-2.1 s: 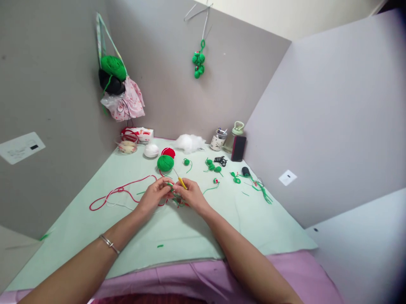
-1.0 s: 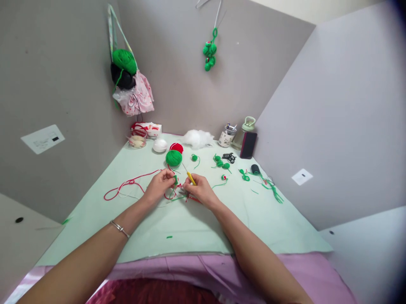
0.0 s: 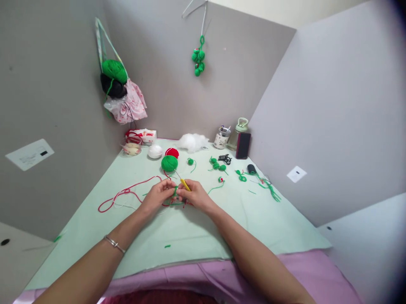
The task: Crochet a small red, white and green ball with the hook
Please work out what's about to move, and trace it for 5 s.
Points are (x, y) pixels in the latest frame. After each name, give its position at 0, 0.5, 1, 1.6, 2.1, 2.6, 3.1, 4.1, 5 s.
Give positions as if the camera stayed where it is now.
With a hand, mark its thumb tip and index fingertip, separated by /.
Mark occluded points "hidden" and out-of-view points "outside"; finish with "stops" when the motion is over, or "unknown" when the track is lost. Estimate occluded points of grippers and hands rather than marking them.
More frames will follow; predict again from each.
yellow crochet hook: (185, 183) (185, 186) (186, 181) (224, 170) (190, 198) (186, 189) (194, 179) (179, 192) (191, 178)
small red, white and green crocheted ball: (176, 191) (175, 191) (177, 188) (221, 170) (217, 174) stops
red working yarn with stitches: (126, 192) (126, 192) (126, 192) (154, 188) (162, 181) (165, 184) (159, 172) (154, 177) (154, 176)
short red yarn scrap: hidden hidden hidden (174, 193) (174, 193) (174, 193) (174, 193) (172, 194) (180, 178)
left hand: (179, 189)/(175, 188) (180, 187)/(175, 189) (179, 188)/(177, 186) (157, 168)/(156, 172) (173, 203)/(168, 197) (167, 192)/(167, 195) (137, 164)/(136, 166) (155, 171)/(154, 173) (153, 170)/(152, 171)
right hand: (173, 192)/(179, 190) (176, 195)/(179, 193) (179, 188)/(181, 191) (216, 173)/(215, 174) (191, 207)/(194, 204) (177, 193)/(176, 188) (188, 182)/(187, 187) (178, 195)/(177, 198) (184, 177)/(184, 181)

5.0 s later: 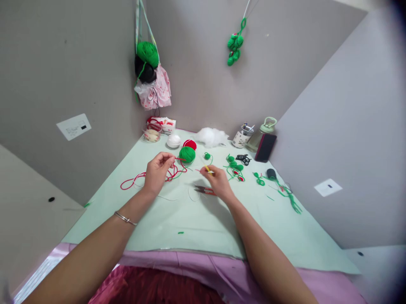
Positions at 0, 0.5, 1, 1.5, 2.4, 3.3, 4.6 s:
yellow crochet hook: (209, 171) (255, 162) (207, 190) (289, 165) (215, 174) (207, 177) (210, 176)
red working yarn with stitches: (176, 164) (187, 173) (187, 173) (188, 174) (199, 181) (195, 180) (195, 179)
short red yarn scrap: (199, 171) (242, 162) hidden hidden hidden hidden hidden
left hand: (176, 158)/(174, 159) (190, 172)/(189, 174) (191, 173)/(189, 175) (193, 176)/(191, 176) (198, 187)/(197, 190) (195, 179)/(194, 180) (196, 181)/(195, 185)
right hand: (203, 170)/(202, 174) (246, 162)/(242, 166) (207, 195)/(212, 197) (274, 159)/(272, 160) (202, 175)/(202, 177) (194, 185)/(196, 187) (196, 177)/(196, 182)

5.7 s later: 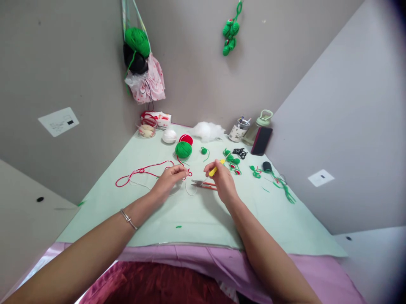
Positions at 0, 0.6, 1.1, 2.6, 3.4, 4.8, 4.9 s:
yellow crochet hook: (216, 167) (205, 184) (211, 174) (233, 194) (239, 218) (232, 210) (225, 229)
red working yarn with stitches: (189, 173) (188, 172) (191, 173) (204, 196) (200, 202) (201, 200) (198, 195)
left hand: (191, 173)/(188, 176) (190, 171)/(188, 175) (193, 174)/(189, 177) (181, 173)/(195, 171) (206, 205)/(209, 190) (208, 201)/(206, 185) (206, 199)/(204, 185)
right hand: (215, 158)/(204, 172) (193, 177)/(191, 180) (198, 172)/(194, 174) (218, 190)/(210, 194) (215, 209)/(209, 207) (210, 204)/(203, 201) (205, 208)/(199, 202)

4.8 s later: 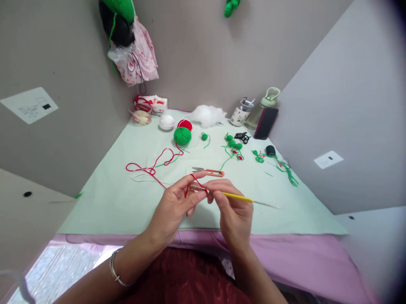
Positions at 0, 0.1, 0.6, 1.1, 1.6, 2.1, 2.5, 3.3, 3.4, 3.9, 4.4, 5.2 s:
yellow crochet hook: (237, 197) (230, 217) (229, 217) (234, 205) (242, 188) (239, 225) (235, 227) (224, 226) (226, 227) (250, 195) (233, 217) (231, 226)
left hand: (210, 189)/(208, 172) (208, 187)/(205, 172) (213, 192)/(208, 171) (211, 195)/(199, 165) (209, 188)/(210, 175) (203, 188)/(203, 174) (208, 191)/(210, 179) (209, 191)/(207, 177) (210, 191)/(209, 178) (207, 189)/(208, 181) (209, 190)/(208, 178) (213, 192)/(209, 174)
right hand: (212, 191)/(205, 189) (208, 195)/(201, 190) (211, 192)/(204, 188) (210, 193)/(203, 189) (226, 185)/(216, 187) (217, 207)/(207, 200) (216, 202)/(207, 196) (209, 201)/(202, 194) (210, 202)/(204, 194) (233, 191)/(225, 192) (211, 199)/(204, 193) (214, 197)/(208, 192)

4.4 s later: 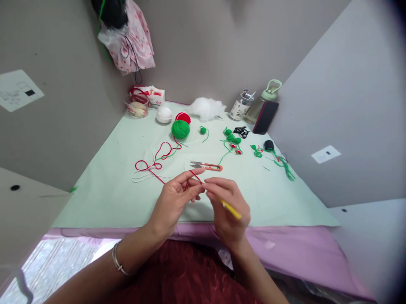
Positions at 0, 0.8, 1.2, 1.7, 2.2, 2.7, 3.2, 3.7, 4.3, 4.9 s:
yellow crochet hook: (231, 209) (229, 219) (250, 191) (243, 211) (232, 213) (243, 192) (244, 199) (245, 198) (232, 216) (221, 217)
red working yarn with stitches: (200, 182) (205, 180) (204, 187) (206, 190) (201, 181) (206, 185) (205, 184) (208, 185) (205, 185) (203, 180)
left hand: (207, 183)/(206, 171) (211, 185)/(207, 168) (206, 182)/(206, 172) (209, 187)/(213, 176) (212, 186)/(209, 171) (210, 187)/(209, 174) (206, 183)/(207, 176) (210, 183)/(208, 170) (207, 184)/(210, 175) (209, 184)/(209, 173)
right hand: (209, 192)/(202, 186) (212, 191)/(206, 185) (229, 188)/(218, 187) (220, 196)/(210, 190) (211, 193)/(204, 187) (222, 184)/(215, 185) (220, 188)/(213, 184) (217, 185)/(211, 183) (215, 195)/(206, 189) (211, 194)/(204, 187)

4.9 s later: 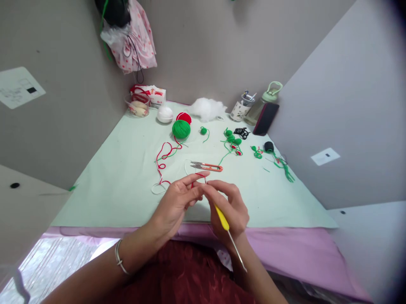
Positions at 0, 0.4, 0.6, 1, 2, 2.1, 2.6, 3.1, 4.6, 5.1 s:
yellow crochet hook: (222, 218) (245, 190) (236, 205) (247, 187) (244, 190) (246, 192) (246, 188) (245, 191) (241, 205) (236, 206)
red working yarn with stitches: (204, 181) (209, 187) (206, 184) (206, 187) (209, 188) (210, 188) (208, 188) (208, 186) (209, 185) (206, 187)
left hand: (210, 184)/(210, 174) (211, 187)/(211, 174) (212, 186)/(210, 174) (208, 183)/(205, 167) (210, 187)/(210, 174) (212, 188)/(212, 175) (208, 185)/(208, 175) (209, 184)/(210, 171) (210, 184)/(211, 172) (209, 181)/(207, 168)
right hand: (212, 194)/(205, 188) (225, 183)/(217, 183) (214, 190)/(207, 187) (225, 183)/(217, 183) (225, 184)/(216, 185) (219, 185)/(212, 184) (227, 183)/(219, 184) (223, 185)/(216, 184) (215, 188)/(210, 182) (213, 190)/(208, 185)

